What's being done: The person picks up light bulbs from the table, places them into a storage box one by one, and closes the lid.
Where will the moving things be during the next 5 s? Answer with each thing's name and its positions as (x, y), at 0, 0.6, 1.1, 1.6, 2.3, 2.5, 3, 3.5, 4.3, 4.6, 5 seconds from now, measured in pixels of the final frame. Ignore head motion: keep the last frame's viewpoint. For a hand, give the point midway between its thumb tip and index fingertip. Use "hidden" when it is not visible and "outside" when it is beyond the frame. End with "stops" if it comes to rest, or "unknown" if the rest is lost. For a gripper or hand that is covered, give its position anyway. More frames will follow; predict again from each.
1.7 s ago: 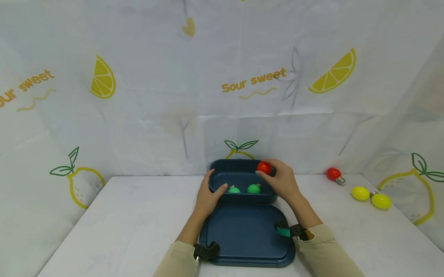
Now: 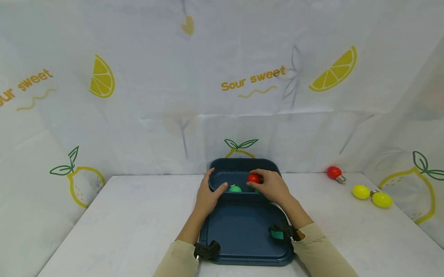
right hand: (254, 180) (254, 180) (254, 179) (255, 179) (255, 179) (255, 179) (255, 179) (260, 174) (291, 164) (305, 164) (328, 169)

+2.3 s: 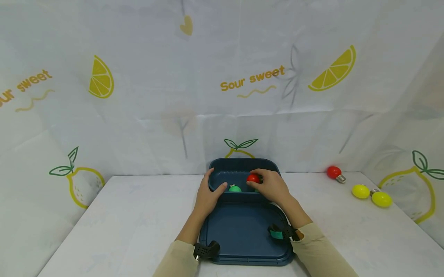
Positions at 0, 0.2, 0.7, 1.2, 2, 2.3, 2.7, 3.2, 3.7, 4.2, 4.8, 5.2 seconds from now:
red light bulb: (334, 173) (334, 173) (334, 173) (334, 173) (334, 173) (334, 173) (334, 173) (332, 173) (330, 172) (328, 176) (322, 179) (317, 181)
right hand: (254, 179) (254, 179) (255, 179) (259, 174) (291, 164) (305, 164) (327, 169) (333, 173) (332, 172) (332, 175) (324, 178) (319, 179)

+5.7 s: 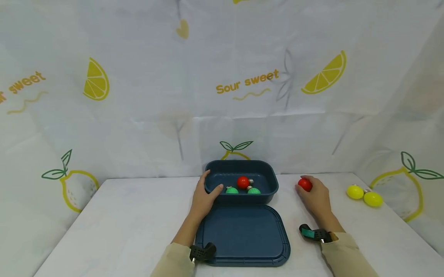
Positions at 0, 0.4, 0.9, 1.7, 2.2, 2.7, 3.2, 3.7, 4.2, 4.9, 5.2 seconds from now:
red light bulb: (305, 185) (297, 187) (287, 175) (265, 157) (262, 165) (261, 168) (255, 172) (253, 175) (252, 178) stops
right hand: (307, 182) (298, 184) (288, 173) (264, 155) (261, 163) (260, 166) (254, 171) (253, 175) (252, 178) stops

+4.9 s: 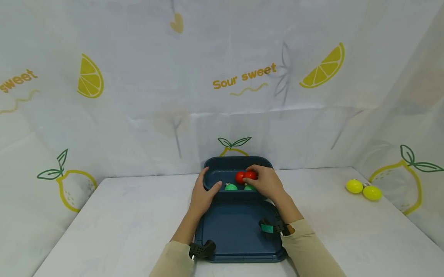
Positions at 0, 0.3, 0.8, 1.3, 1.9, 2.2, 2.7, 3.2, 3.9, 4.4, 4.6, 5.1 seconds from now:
right hand: (250, 176) (250, 177) (250, 177) (250, 176) (250, 177) (250, 177) (253, 172) (272, 159) (331, 162) (344, 172) (352, 176) (353, 178)

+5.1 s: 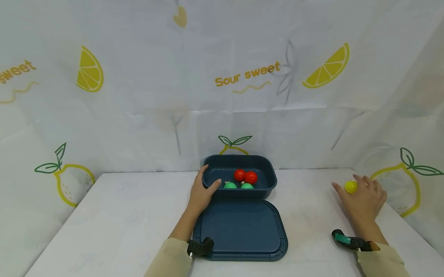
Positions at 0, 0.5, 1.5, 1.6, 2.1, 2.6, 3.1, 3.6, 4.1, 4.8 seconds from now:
yellow light bulb: hidden hidden (347, 191) (346, 191) (341, 191) (335, 191) (327, 192) (321, 191) (309, 194) (292, 189)
yellow light bulb: (351, 187) (348, 185) (335, 170) stops
right hand: (352, 180) (357, 185) (349, 187) (347, 187) (339, 188) (333, 188) (323, 188) (319, 183) (314, 181) (298, 176)

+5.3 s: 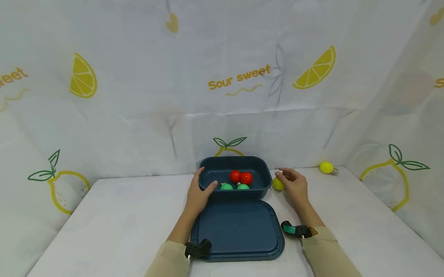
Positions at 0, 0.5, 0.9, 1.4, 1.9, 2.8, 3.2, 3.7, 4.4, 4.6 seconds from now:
yellow light bulb: (278, 183) (279, 179) (276, 171) (270, 171) (260, 180) (260, 182) (259, 183) (259, 183) (253, 174) (253, 174)
right hand: (284, 171) (284, 167) (282, 161) (275, 162) (266, 173) (264, 176) (264, 178) (264, 178) (288, 165) (298, 166)

